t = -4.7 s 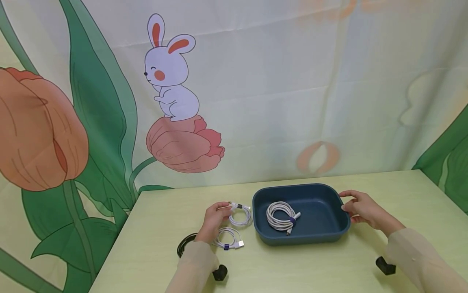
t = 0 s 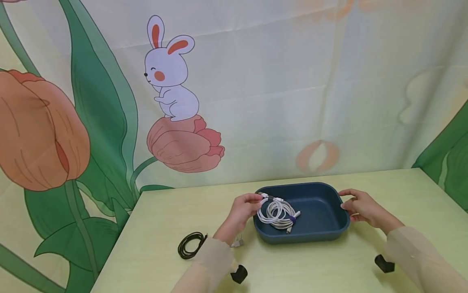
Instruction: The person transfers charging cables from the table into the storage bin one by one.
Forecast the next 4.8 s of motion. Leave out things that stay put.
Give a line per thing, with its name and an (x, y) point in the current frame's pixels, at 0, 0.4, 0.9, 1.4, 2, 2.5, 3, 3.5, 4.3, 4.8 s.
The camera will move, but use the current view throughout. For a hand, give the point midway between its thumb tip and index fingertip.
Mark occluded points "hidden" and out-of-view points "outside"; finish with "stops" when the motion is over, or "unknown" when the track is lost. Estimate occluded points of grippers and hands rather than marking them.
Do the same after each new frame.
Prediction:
small white coiled cable with dark gray strap: (271, 210) (276, 211) (281, 213) (288, 214) (294, 218) (298, 218) (302, 218) (307, 220) (306, 221) (303, 220)
left hand: (254, 195) (259, 196) (264, 198) (270, 200) (275, 203) (278, 204) (282, 204) stops

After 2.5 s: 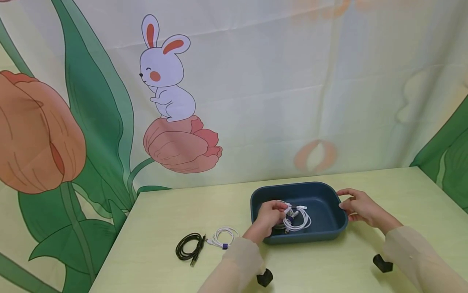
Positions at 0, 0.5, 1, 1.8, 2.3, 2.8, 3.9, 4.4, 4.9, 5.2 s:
thick white coiled cable with purple strap: (282, 220) (282, 220) (282, 220) (282, 220) (276, 213) (274, 211) stops
left hand: (276, 204) (280, 204) (284, 206) (284, 205) (282, 204) (279, 203) (284, 201) (283, 199) (279, 196) (279, 195)

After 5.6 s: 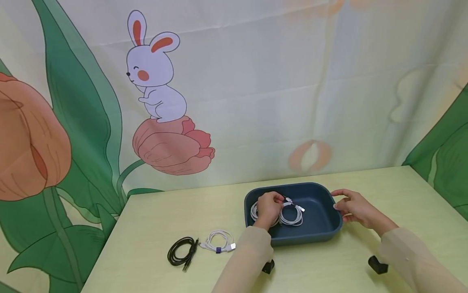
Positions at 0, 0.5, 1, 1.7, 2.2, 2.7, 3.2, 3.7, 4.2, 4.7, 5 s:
left hand: (272, 195) (273, 196) (274, 196) (274, 198) (275, 196) (274, 196) (272, 197) (272, 199) (269, 201) (265, 200) (261, 198)

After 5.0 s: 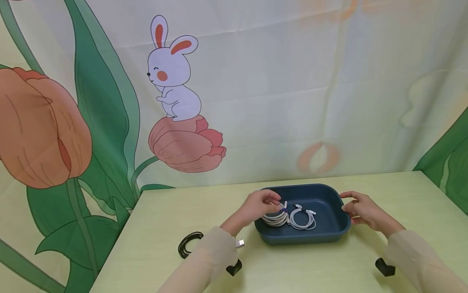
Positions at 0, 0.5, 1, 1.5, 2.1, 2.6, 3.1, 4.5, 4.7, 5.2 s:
thin white coiled cable with blue strap: (239, 243) (239, 243) (239, 243) (239, 243) (239, 243) (239, 243) (239, 243) (239, 243) (239, 243) (227, 236)
left hand: (271, 198) (260, 194) (250, 194) (243, 198) (237, 203) (230, 208) (226, 211) (223, 220) stops

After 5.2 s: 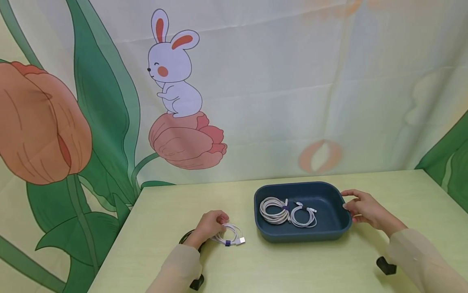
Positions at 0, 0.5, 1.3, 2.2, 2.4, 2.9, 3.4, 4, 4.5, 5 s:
thin white coiled cable with blue strap: (228, 234) (227, 235) (228, 235) (228, 233) (230, 232) (231, 229) (232, 225) (230, 216) (237, 211) (246, 208)
left hand: (223, 216) (223, 216) (223, 218) (222, 215) (223, 215) (224, 211) (225, 209) (222, 201) (227, 196) (236, 193)

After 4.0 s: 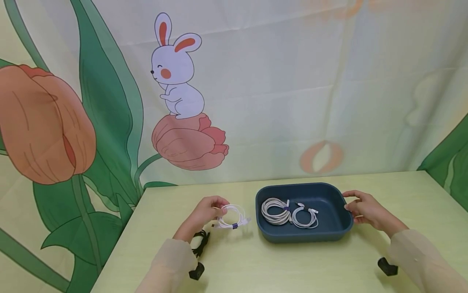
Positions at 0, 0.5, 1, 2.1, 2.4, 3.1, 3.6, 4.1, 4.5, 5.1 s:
thin white coiled cable with blue strap: (232, 216) (238, 211) (247, 209) (272, 207) (274, 209) (282, 214) (285, 217) (287, 220) (286, 222) (285, 224)
left hand: (224, 201) (229, 197) (238, 194) (259, 192) (262, 193) (271, 197) (273, 200) (274, 203) (274, 205) (273, 209)

